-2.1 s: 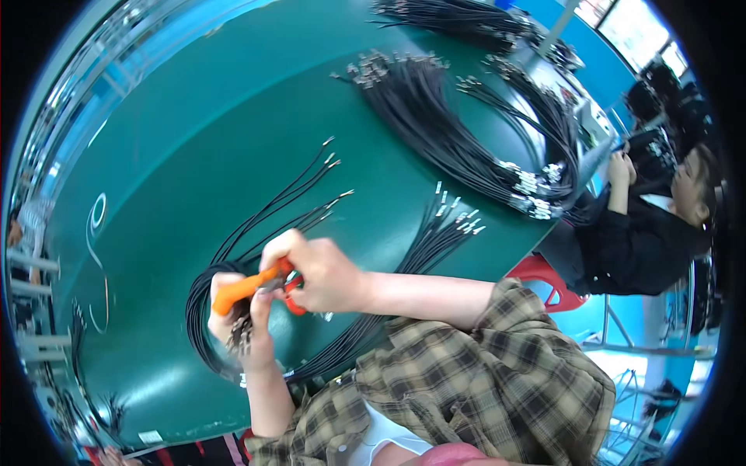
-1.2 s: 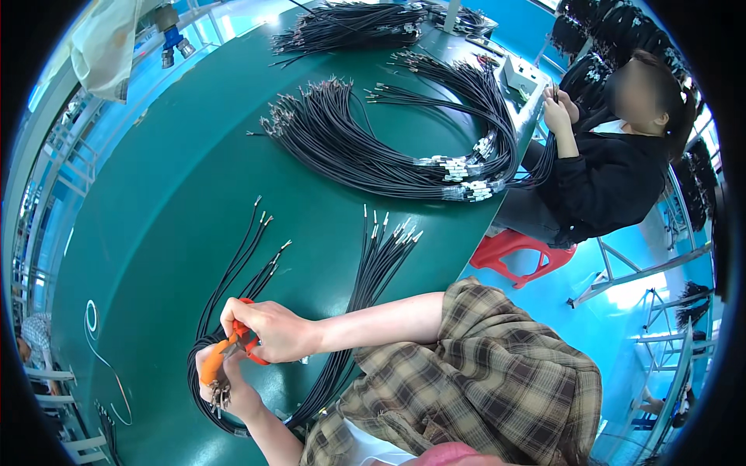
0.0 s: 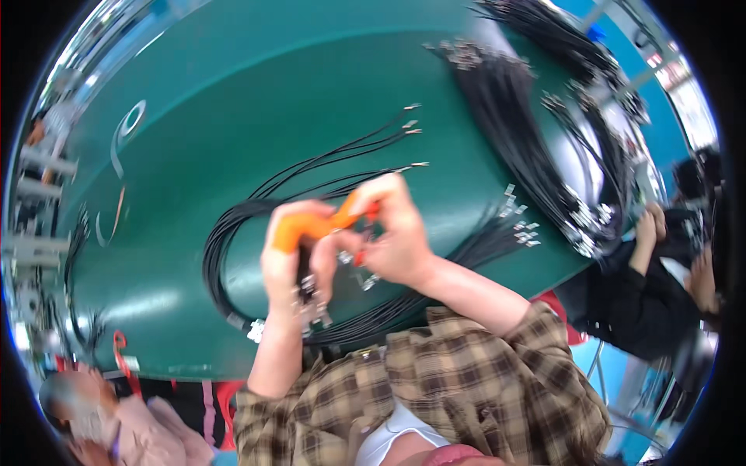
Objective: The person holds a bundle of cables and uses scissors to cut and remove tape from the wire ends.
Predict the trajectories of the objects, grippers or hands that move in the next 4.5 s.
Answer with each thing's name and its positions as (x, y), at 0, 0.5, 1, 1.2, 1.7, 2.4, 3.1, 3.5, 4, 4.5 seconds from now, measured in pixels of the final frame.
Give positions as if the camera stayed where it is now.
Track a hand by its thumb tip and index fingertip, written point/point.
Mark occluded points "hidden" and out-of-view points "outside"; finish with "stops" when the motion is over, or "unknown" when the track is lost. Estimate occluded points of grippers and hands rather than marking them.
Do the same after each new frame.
red-handled scissors: (368, 230) (382, 206) (402, 198) (447, 194) (392, 265) (377, 266) (419, 199) (429, 182) (467, 140) (657, 352)
bundle of black cables: (231, 221) (253, 215) (227, 221) (215, 228) (216, 225) (219, 222) (221, 222) (217, 227) (221, 230) (210, 243)
left hand: (329, 231)/(325, 217) (310, 233)/(306, 224) (325, 241)/(324, 228) (341, 238)/(330, 232) (341, 247)/(331, 242) (348, 252)/(335, 246) (362, 250)/(350, 243) (333, 242)/(330, 236) (347, 250)/(334, 236) (340, 234)/(325, 215)
right hand: (340, 227)/(358, 205) (344, 233)/(364, 183) (367, 198)/(371, 165) (472, 202)/(403, 209) (395, 274)/(390, 301) (390, 246)/(372, 307) (375, 232)/(383, 193) (389, 198)/(406, 174) (453, 123)/(453, 118) (684, 355)/(678, 358)

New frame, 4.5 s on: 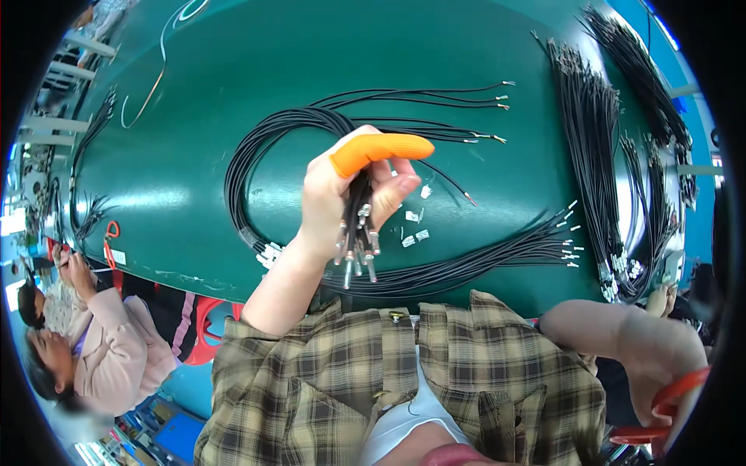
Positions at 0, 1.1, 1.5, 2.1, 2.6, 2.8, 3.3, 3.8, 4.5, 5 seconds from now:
red-handled scissors: (664, 417) hidden hidden (599, 318) (422, 173) (416, 189) (468, 195) (535, 182) (494, 235) (522, 198)
bundle of black cables: (256, 137) (255, 141) (289, 118) (312, 129) (316, 130) (319, 129) (257, 134) (240, 143) (238, 147) (250, 137)
left hand: (417, 178)/(409, 151) (423, 178)/(410, 153) (401, 173)/(401, 158) (391, 180)/(386, 166) (397, 177)/(371, 122) (393, 173)/(376, 118) (415, 189)/(419, 139) (420, 196)/(424, 163) (427, 197)/(424, 181) (429, 204)/(416, 188)

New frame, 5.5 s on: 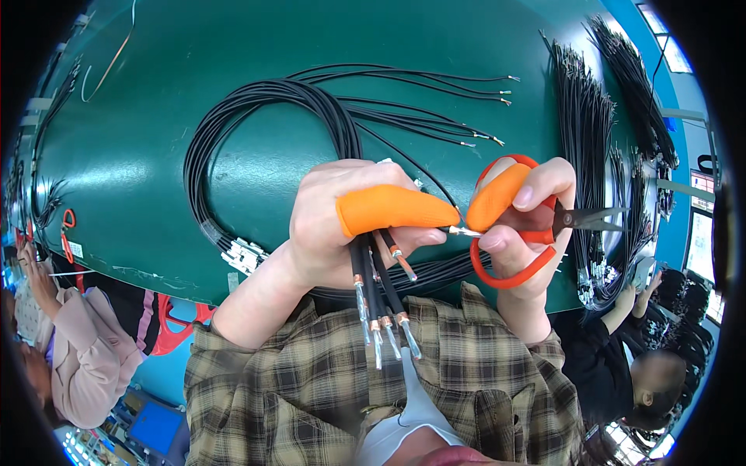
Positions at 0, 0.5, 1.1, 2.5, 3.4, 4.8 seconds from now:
red-handled scissors: (548, 220) (545, 216) (495, 264) (439, 286) (441, 294) (538, 238)
bundle of black cables: (224, 111) (227, 108) (235, 99) (238, 95) (239, 94) (228, 110)
left hand: (440, 237)/(423, 215) (438, 218)/(426, 200) (403, 213)/(412, 192) (401, 205)/(408, 181) (414, 235)/(410, 200) (436, 206)/(449, 191)
right hand: (470, 247)/(524, 194) (470, 248)/(520, 194) (560, 277)/(436, 308) (442, 298)/(409, 345) (428, 315)/(410, 336) (479, 217)/(507, 205)

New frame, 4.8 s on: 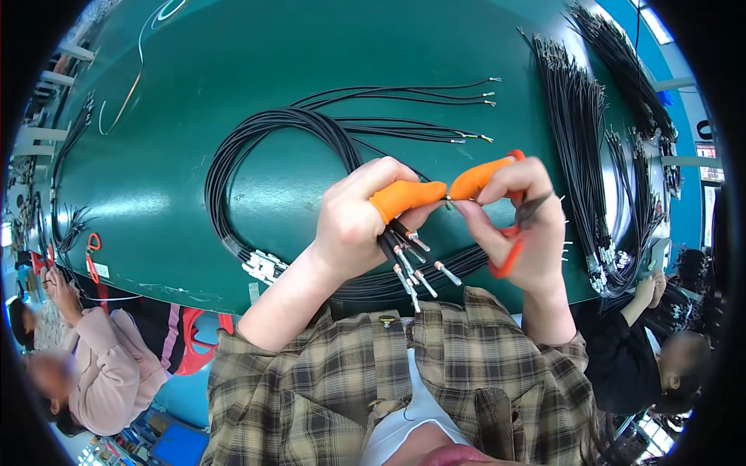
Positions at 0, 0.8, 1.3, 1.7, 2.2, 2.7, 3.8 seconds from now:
red-handled scissors: (520, 219) (528, 198) (523, 191) (496, 195) (469, 211) (464, 211) (459, 239)
bundle of black cables: (240, 136) (234, 140) (232, 142) (230, 142) (224, 144) (225, 144) (232, 138)
left hand: (425, 204)/(432, 187) (428, 204)/(421, 174) (421, 202)/(415, 198) (406, 184)/(404, 157) (424, 204)/(402, 177) (413, 186)/(405, 163) (407, 198)/(399, 188)
right hand: (464, 208)/(484, 192) (456, 202)/(496, 166) (461, 189)/(488, 159) (433, 200)/(473, 156) (404, 196)/(458, 171) (413, 189)/(444, 170) (459, 252)/(438, 277)

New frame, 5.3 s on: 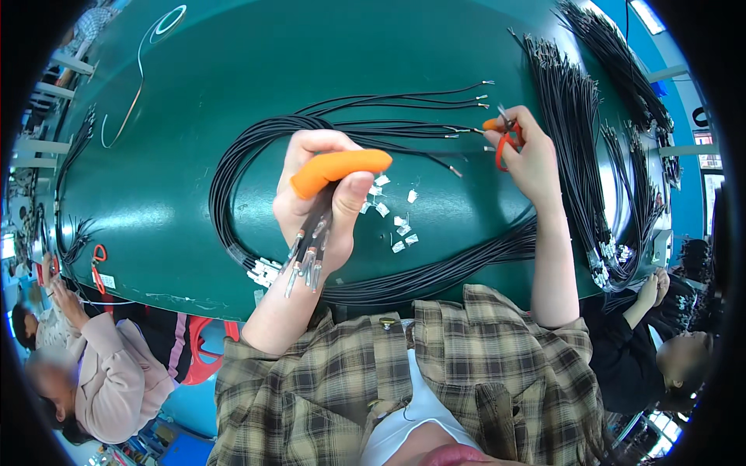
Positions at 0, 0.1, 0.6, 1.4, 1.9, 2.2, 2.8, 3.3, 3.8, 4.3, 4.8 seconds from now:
red-handled scissors: (508, 136) (506, 138) (441, 115) (492, 178) (511, 165) (498, 227) (506, 203) (496, 208) (446, 254) (433, 262) (440, 264)
bundle of black cables: (240, 147) (239, 148) (244, 144) (227, 155) (225, 157) (226, 157) (241, 141) (243, 135) stops
left hand: (368, 173)/(365, 156) (368, 169)/(358, 152) (385, 182)/(371, 158) (414, 198)/(399, 157) (417, 196)/(410, 181) (418, 196)/(411, 181) (417, 209)/(406, 191) (411, 215)/(405, 199) (390, 199)/(397, 209) (389, 209)/(392, 206) (401, 215)/(398, 208)
right hand: (489, 135)/(501, 123) (481, 134)/(493, 124) (426, 116)/(432, 105) (420, 194)/(448, 165) (441, 175)/(482, 146) (434, 221)/(462, 217) (433, 234)/(481, 180) (460, 251)/(464, 194) (469, 253)/(432, 309) (442, 266)/(420, 318) (445, 266)/(423, 323)

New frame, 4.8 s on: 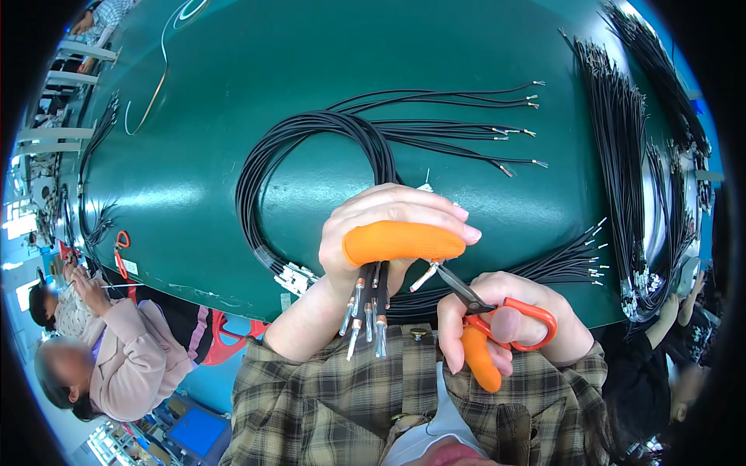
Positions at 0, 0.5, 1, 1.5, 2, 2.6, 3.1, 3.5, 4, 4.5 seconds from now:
red-handled scissors: (484, 309) (488, 311) (568, 246) (565, 242) (556, 211) (574, 203) (555, 237) (562, 188) (527, 231) (513, 231)
bundle of black cables: (267, 142) (268, 144) (262, 149) (257, 150) (254, 151) (254, 152) (233, 178) (229, 175) (245, 163) (251, 159)
left hand: (450, 252)/(445, 238) (449, 249)/(447, 231) (458, 240)/(458, 229) (464, 249)/(455, 227) (459, 250)/(442, 234) (468, 235)/(457, 215) (475, 234)/(465, 211) (469, 244)/(462, 227) (465, 244)/(451, 195) (471, 272)/(461, 172)
right hand: (491, 322)/(456, 361) (498, 315)/(465, 360) (599, 256)/(528, 277) (474, 257)/(507, 223) (476, 240)/(514, 204) (512, 208)/(535, 160) (493, 227)/(539, 201) (506, 188)/(542, 168) (480, 230)/(499, 201) (461, 257)/(478, 215)

